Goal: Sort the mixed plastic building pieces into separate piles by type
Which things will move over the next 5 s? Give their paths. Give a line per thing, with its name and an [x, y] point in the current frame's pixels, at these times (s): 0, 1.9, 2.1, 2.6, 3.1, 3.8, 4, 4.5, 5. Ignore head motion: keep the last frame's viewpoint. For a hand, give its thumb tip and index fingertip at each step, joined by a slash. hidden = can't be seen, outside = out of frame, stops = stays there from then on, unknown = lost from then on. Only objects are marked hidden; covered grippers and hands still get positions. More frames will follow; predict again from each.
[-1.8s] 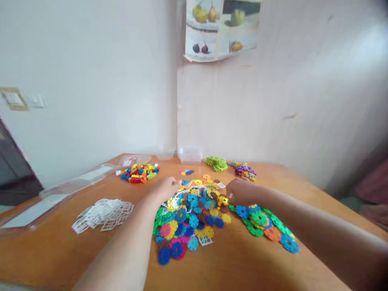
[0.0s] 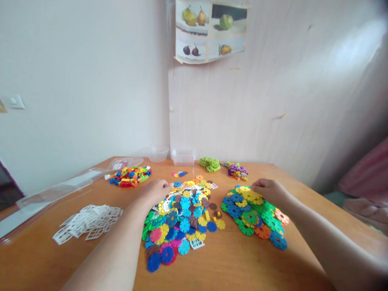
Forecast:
small white building block: hidden hidden [151, 170] [142, 171] [144, 170] [147, 169] stops
left hand: [173, 184]/[166, 194] [113, 175]/[128, 175] [104, 179]/[121, 177] [99, 183]/[116, 180] [101, 183]/[118, 177] [107, 177]/[122, 175] [108, 177]/[122, 176] [105, 179]/[122, 176] [105, 180]/[120, 175]
right hand: [252, 188]/[253, 192] [161, 174]/[161, 172] [148, 172]/[148, 171] [134, 170]/[136, 170] unknown

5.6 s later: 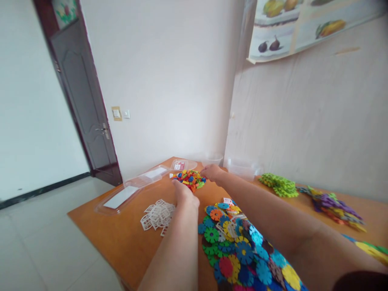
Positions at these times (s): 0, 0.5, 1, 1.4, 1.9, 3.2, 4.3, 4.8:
right hand: [199, 172]/[200, 173] [193, 175]/[196, 175] [196, 172]/[197, 174] [220, 187]/[220, 187] [322, 273]/[314, 269] [208, 181]/[209, 179] [189, 168]/[190, 168] [224, 171]/[223, 170]

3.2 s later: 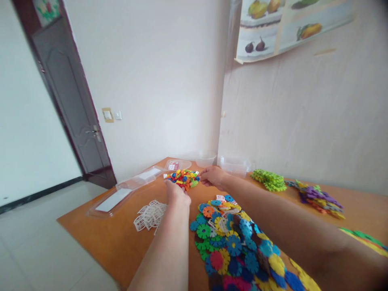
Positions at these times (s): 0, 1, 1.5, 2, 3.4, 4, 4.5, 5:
right hand: [201, 180]/[201, 178] [182, 168]/[183, 168] [216, 169]/[214, 168] [270, 206]/[264, 203] [190, 176]/[189, 175] [193, 173]/[190, 171] [235, 180]/[230, 176] [281, 215]/[271, 211]

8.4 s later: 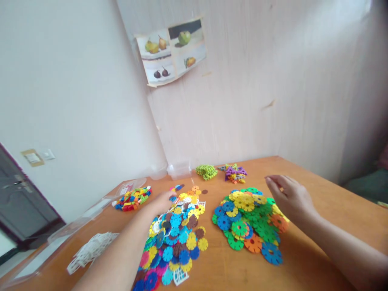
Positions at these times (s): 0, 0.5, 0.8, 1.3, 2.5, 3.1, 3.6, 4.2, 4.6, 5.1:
blue snowflake disc: hidden [173, 196] [193, 189] [244, 215] stops
yellow snowflake disc: hidden hidden hidden hidden hidden hidden [178, 200] [173, 201] [181, 195] [236, 208]
right hand: [267, 180]/[266, 181] [263, 180]/[264, 189] [264, 179]/[264, 189] [258, 182]/[260, 192] [255, 189]/[254, 192] [254, 189]/[254, 193] [255, 190]/[254, 193] [255, 190]/[254, 194] [254, 190]/[253, 194] [251, 189]/[253, 197]

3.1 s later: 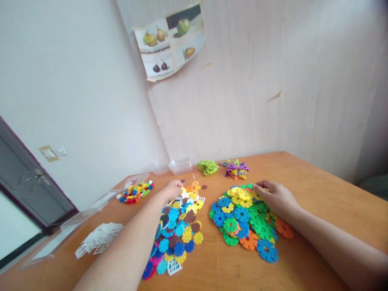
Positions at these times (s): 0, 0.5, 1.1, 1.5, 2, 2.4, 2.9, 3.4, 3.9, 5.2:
yellow snowflake disc: hidden [177, 195] [171, 197] [179, 192] [235, 207] [254, 216] [258, 227] stops
orange snowflake disc: hidden hidden hidden [190, 189] [190, 189] [190, 189] [190, 189] [190, 189] [188, 188] [258, 214]
left hand: [181, 194]/[184, 190] [177, 192]/[176, 193] [170, 194]/[169, 195] [177, 189]/[176, 190] [231, 202]/[229, 202] [248, 208]/[247, 208] [203, 185]/[204, 184] [183, 188]/[181, 190] [192, 190]/[187, 188] [253, 205]/[250, 201]

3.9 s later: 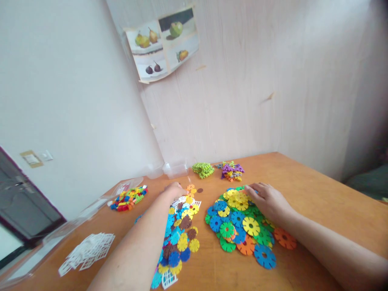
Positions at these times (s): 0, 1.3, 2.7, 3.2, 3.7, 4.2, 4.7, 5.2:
orange snowflake disc: [184, 192] [256, 218] [260, 224] stops
orange snowflake disc: [191, 188] [191, 188] [191, 186] [198, 183] [243, 210] [246, 222] stops
left hand: [188, 194]/[183, 192] [250, 208]/[247, 204] [193, 191]/[190, 187] [196, 183]/[196, 182] [240, 207]/[239, 204] [223, 195]/[223, 193] [193, 192]/[191, 192] [196, 193]/[193, 191]
right hand: [246, 188]/[249, 196] [249, 181]/[251, 196] stops

